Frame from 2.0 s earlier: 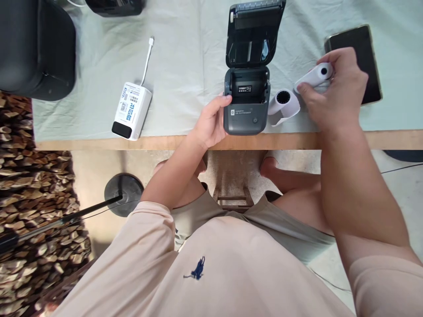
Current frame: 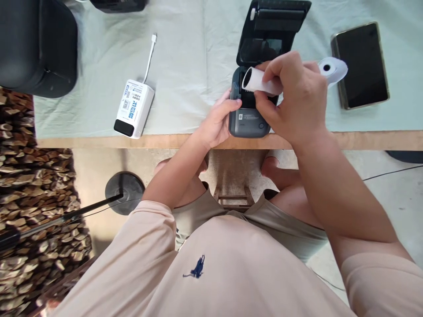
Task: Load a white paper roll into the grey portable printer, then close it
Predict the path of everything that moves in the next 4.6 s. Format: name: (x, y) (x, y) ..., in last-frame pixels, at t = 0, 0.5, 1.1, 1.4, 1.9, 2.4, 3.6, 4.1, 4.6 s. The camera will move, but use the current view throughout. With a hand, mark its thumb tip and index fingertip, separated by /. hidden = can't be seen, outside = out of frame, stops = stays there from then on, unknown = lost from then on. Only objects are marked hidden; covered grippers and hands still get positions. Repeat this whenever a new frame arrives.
thin white paper roll: (262, 81) (255, 92) (246, 91) (253, 100) (255, 104) (256, 106) (251, 129) (251, 123) (249, 120)
left hand: (244, 97)/(247, 92) (245, 99)/(248, 92) (245, 95)/(243, 94) (249, 113)/(244, 91) (249, 124)/(246, 87) (250, 126)/(247, 90) (248, 98)/(249, 87) (232, 91)/(247, 85) (229, 81)/(241, 99)
right hand: (263, 97)/(260, 86) (265, 99)/(258, 97) (245, 104)/(245, 114) (269, 85)/(266, 93) (288, 72)/outside (293, 55)/(282, 32) (251, 108)/(263, 69) (272, 88)/(268, 57) (255, 108)/(276, 54)

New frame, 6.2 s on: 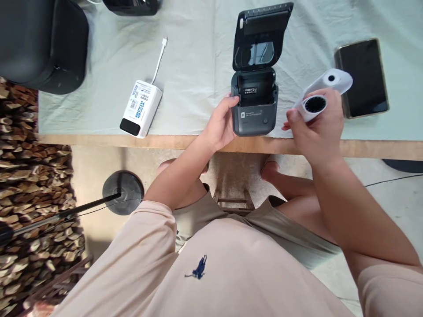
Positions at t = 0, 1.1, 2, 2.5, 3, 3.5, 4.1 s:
grey portable printer: (254, 100) (254, 101) (257, 103) (259, 110) (255, 103) (260, 105) (260, 102)
thick white paper roll: (329, 84) (327, 86) (325, 58) (268, 101) (256, 99) (261, 108) (258, 122)
thin white paper roll: (309, 108) (297, 112) stops
left hand: (236, 95)/(250, 93) (236, 94)/(251, 93) (243, 97)/(249, 92) (252, 102)/(253, 95) (237, 88)/(258, 90) (256, 123)/(252, 91) (257, 126)/(252, 91)
right hand: (279, 115)/(295, 111) (301, 101)/(343, 72) (300, 84)/(330, 38) (270, 110)/(263, 102) (254, 103)/(251, 116) (302, 83)/(327, 26) (271, 103)/(263, 106)

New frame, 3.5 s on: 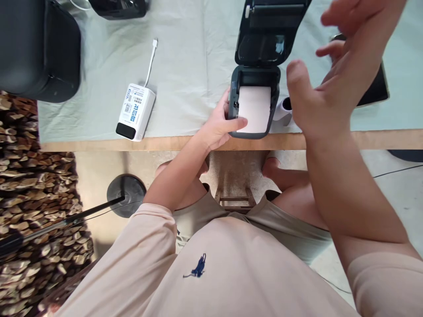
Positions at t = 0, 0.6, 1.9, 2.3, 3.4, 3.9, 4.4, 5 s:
thick white paper roll: (254, 104) (251, 119) (246, 122) (252, 99) (364, 38) (327, 71) (320, 80) hidden
thin white paper roll: (283, 108) (283, 108) (283, 108) (283, 108) (283, 108) (283, 108) (283, 108) (306, 84)
left hand: (249, 120)/(245, 88) (251, 123)/(244, 88) (229, 94)/(240, 91) (231, 86)/(248, 91) (240, 96)/(245, 97) stops
right hand: (290, 76)/(312, 14) (263, 99)/(255, 103) (257, 115)/(255, 80) (276, 73)/(297, 74) (337, 35)/(328, 32) (303, 91)/(321, 66) (310, 106)/(329, 72) (287, 104)/(313, 72)

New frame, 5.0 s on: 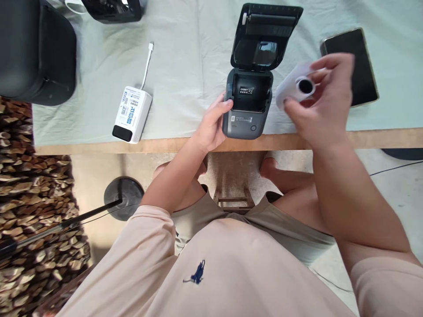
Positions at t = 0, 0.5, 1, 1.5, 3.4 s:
thin white paper roll: (296, 88) (322, 74) (324, 59) (326, 60) (250, 109)
left hand: (234, 97)/(240, 99) (233, 96)/(241, 96) (234, 96)/(241, 96) (233, 95)/(241, 96) (244, 115)/(237, 99)
right hand: (282, 106)/(305, 75) (320, 82)/(321, 53) (321, 69)/(317, 40) (306, 81)/(334, 22) (270, 86)/(269, 60)

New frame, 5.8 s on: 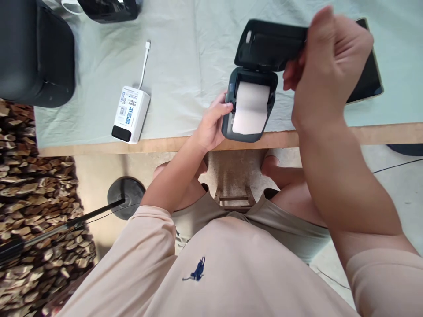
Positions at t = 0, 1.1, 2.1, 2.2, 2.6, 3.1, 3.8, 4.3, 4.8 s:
grey portable printer: (249, 103) (236, 93) (238, 93) (238, 93) (239, 94) (242, 96) (242, 98) (242, 101) (244, 101)
thick white paper roll: (324, 71) (324, 71) (324, 71) (324, 71) (321, 76) (353, 44) (249, 80) (245, 90) (244, 92)
thin white paper roll: (252, 101) (299, 80) (274, 92) (275, 97) stops
left hand: (233, 98)/(238, 97) (214, 89)/(234, 92) (216, 87)/(234, 90) (215, 87)/(234, 90) (219, 88)/(233, 92) (221, 91)/(235, 94) (223, 94)/(234, 89) (230, 98)/(238, 90) (230, 98)/(237, 93)
right hand: (335, 17)/(299, 68) (300, 68)/(288, 72) (264, 108)/(272, 81) (268, 113)/(274, 74) (307, 90)/(342, 51) (331, 64)/(364, 13) (256, 100)/(235, 67) (256, 106)/(247, 90) (255, 96)/(250, 97)

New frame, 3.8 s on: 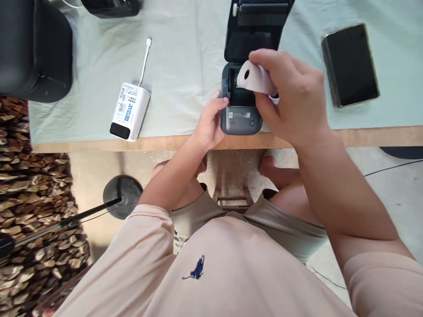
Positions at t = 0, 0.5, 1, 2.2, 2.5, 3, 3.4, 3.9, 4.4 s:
thick white paper roll: (255, 78) (250, 89) (248, 91) (244, 107) (240, 121) (234, 124) (239, 129) (244, 123) (237, 120)
left hand: (225, 93)/(236, 89) (232, 98)/(239, 90) (232, 98)/(238, 93) (241, 114)/(235, 96) (234, 96)/(237, 93) (233, 91)/(237, 95) (238, 98)/(242, 91) (226, 88)/(235, 94) (221, 90)/(227, 96)
right hand: (258, 100)/(238, 67) (257, 106)/(249, 90) (256, 96)/(252, 97) (259, 96)/(258, 81) (262, 102)/(257, 84) (288, 87)/(280, 71) (247, 112)/(255, 76) (251, 103)/(264, 61) (246, 117)/(262, 61)

